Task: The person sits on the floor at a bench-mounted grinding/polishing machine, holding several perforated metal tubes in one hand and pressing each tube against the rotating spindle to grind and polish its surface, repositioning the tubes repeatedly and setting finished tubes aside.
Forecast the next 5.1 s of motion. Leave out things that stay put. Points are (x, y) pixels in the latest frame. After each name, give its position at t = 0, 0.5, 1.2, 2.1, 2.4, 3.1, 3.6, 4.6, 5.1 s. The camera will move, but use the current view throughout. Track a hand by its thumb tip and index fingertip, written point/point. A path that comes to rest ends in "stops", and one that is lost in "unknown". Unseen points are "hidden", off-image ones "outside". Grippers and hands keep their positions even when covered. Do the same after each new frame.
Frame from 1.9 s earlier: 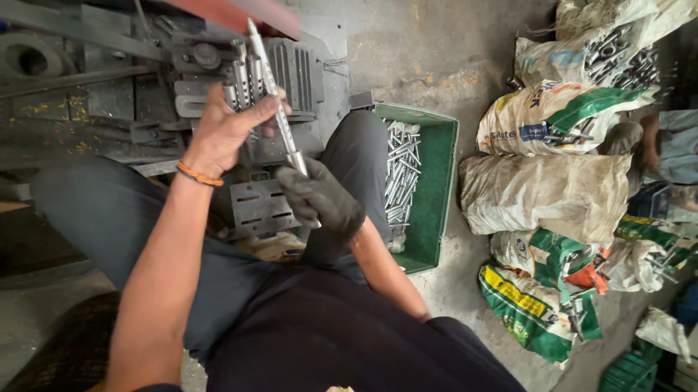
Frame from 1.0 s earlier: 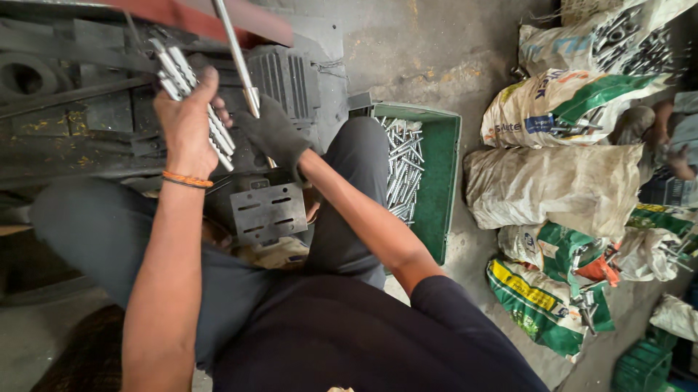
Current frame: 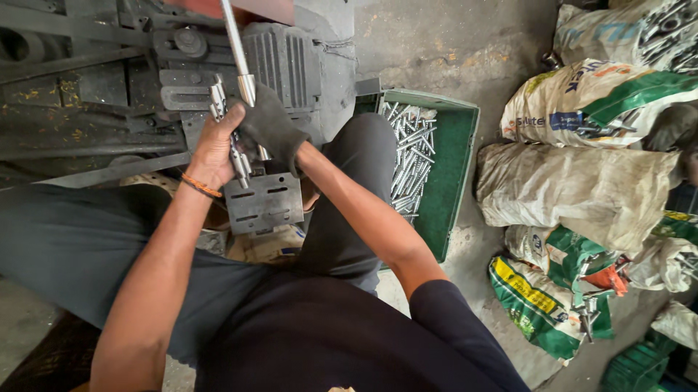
steel holder rod with handle: (245, 78) (243, 72) (232, 51) (223, 31) (216, 26) stops
bunch of perforated metal tubes: (229, 131) (225, 127) (212, 103) (201, 90) (192, 87) (183, 87) stops
left hand: (243, 100)/(248, 103) (242, 97)/(245, 102) (226, 68)/(228, 78) (211, 55)/(212, 71) (205, 55)/(201, 63) (212, 62)/(199, 49) stops
right hand: (225, 98)/(226, 97) (222, 97)/(227, 98) (209, 73)/(217, 82) (196, 35)/(204, 58) (187, 29)/(192, 51) (187, 21)/(194, 46) (191, 22)/(188, 44) stops

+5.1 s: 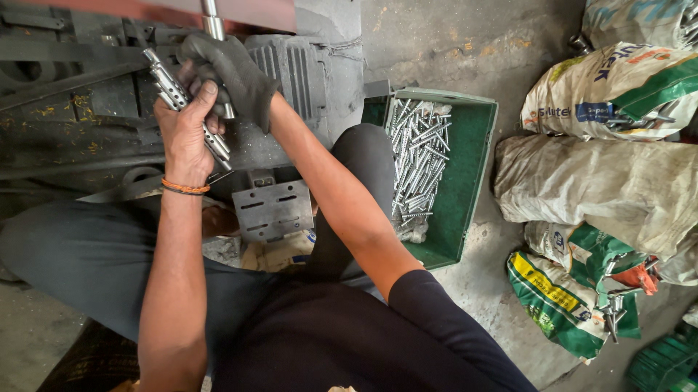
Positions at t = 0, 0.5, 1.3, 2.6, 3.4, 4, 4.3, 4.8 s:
steel holder rod with handle: (216, 38) (215, 39) (234, 94) (318, 234) (277, 175) (240, 98) (238, 96) (223, 81)
bunch of perforated metal tubes: (187, 109) (189, 114) (226, 179) (131, 177) (229, 169) (138, 124) (125, 124) (127, 123)
left hand: (214, 84)/(197, 63) (212, 88)/(201, 71) (241, 153)/(227, 143) (87, 126)/(92, 152) (267, 149)/(249, 157) (145, 73)/(145, 97) (114, 70)/(121, 94) (118, 70)/(127, 100)
right hand: (193, 46)/(187, 65) (188, 49)/(187, 72) (216, 130)/(221, 145) (344, 278)/(328, 271) (272, 211)/(275, 212) (221, 128)/(235, 132) (221, 126)/(233, 134) (203, 112)/(212, 113)

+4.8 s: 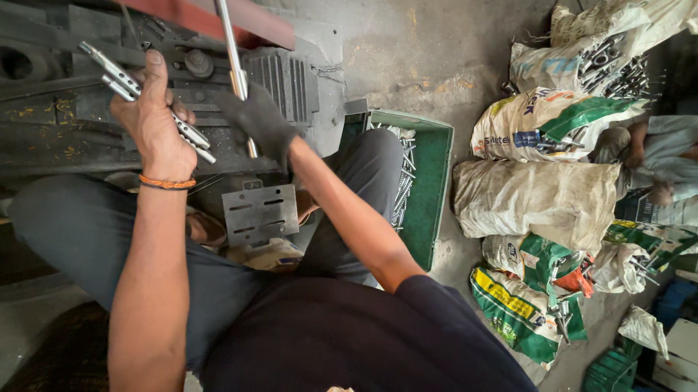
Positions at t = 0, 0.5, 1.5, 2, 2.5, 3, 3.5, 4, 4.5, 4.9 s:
steel holder rod with handle: (238, 76) (226, 32) (406, 233) (287, 198) (290, 161) (252, 98) (252, 92) (245, 92) (236, 84) (238, 80)
bunch of perforated metal tubes: (150, 103) (149, 102) hidden hidden (260, 117) (201, 118) (231, 133) (223, 133) (212, 122) (212, 115)
right hand: (218, 101)/(224, 104) (196, 32)/(206, 49) (424, 199)/(424, 218) (302, 231)/(300, 236) (276, 192)/(281, 198) (227, 114)/(230, 115) (224, 113)/(226, 114) (222, 120)/(224, 124) (214, 109)/(213, 118) (216, 100)/(215, 104)

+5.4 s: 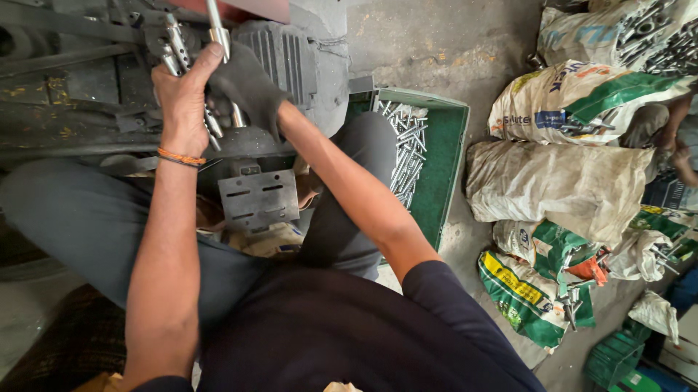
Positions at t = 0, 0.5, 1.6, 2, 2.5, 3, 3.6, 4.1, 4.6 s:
steel holder rod with handle: (221, 46) (218, 35) (213, 19) (212, 18) (209, 24) (207, 26) (213, 42) (243, 86) (249, 103)
bunch of perforated metal tubes: (191, 82) (187, 77) (176, 76) (177, 79) (176, 85) (176, 87) (185, 108) (218, 154) (206, 165)
left hand: (217, 49)/(211, 57) (211, 48)/(204, 61) (221, 64)/(191, 40) (222, 65)/(192, 36) (216, 71)/(189, 43) (215, 73)/(190, 45) (220, 94)/(201, 76) (245, 140)/(232, 128) (236, 151)/(221, 137)
right hand: (195, 63)/(199, 68) (189, 45)/(196, 59) (189, 37)/(177, 46) (187, 36)/(176, 53) (184, 31)/(177, 57) (181, 40)/(175, 58) (183, 56)/(173, 71) (220, 118)/(213, 131) (240, 137)/(237, 144)

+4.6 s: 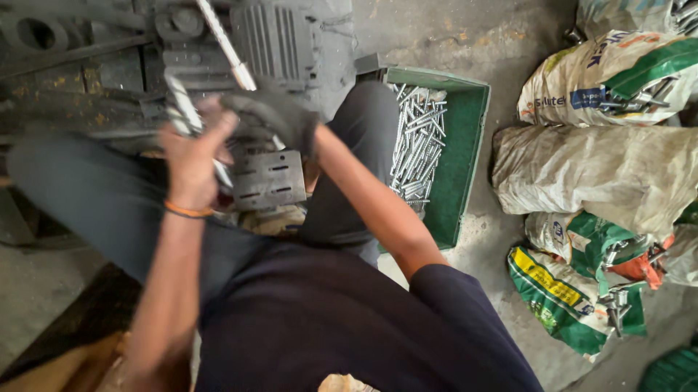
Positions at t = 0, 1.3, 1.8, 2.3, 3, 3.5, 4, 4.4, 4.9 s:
steel holder rod with handle: (240, 70) (272, 147) (257, 94) (236, 46) (213, 40) (202, 15) outside outside outside
bunch of perforated metal tubes: (199, 131) (148, 93) (206, 82) (218, 101) (193, 94) (178, 62) (165, 35) (174, 38) (169, 40)
left hand: (228, 117)/(213, 103) (146, 20)/(133, 40) (244, 56)/(232, 68) (229, 62)/(235, 76) (213, 64)/(208, 55) (192, 20)/(194, 39) outside/(187, 21) (204, 5)/(198, 25) (202, 9)/(192, 28)
right hand: (231, 103)/(231, 112) (305, 190)/(310, 201) (252, 129)/(243, 130) (215, 72)/(223, 82) (187, 64)/(197, 64) (170, 24)/(182, 39) outside/(158, 7) outside outside/(160, 9)

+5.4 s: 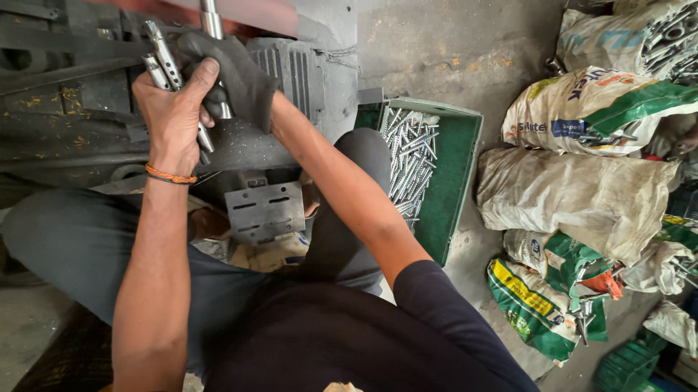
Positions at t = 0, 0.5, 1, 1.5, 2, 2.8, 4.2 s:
steel holder rod with handle: (214, 35) (213, 35) (212, 36) (215, 70) (230, 103) (395, 204) (244, 95)
bunch of perforated metal tubes: (178, 93) (177, 93) (175, 95) (183, 137) (206, 176) (209, 158) (212, 144)
left hand: (214, 62)/(204, 75) (213, 64)/(201, 77) (210, 65)/(199, 79) (212, 108)/(200, 110) (229, 145)/(221, 146) (191, 109)/(205, 114) (234, 106)/(230, 107)
right hand: (188, 40)/(176, 60) (183, 44)/(175, 63) (182, 49)/(171, 64) (185, 109)/(172, 105) (210, 140)/(207, 156) (388, 229)/(374, 243) (222, 119)/(222, 120)

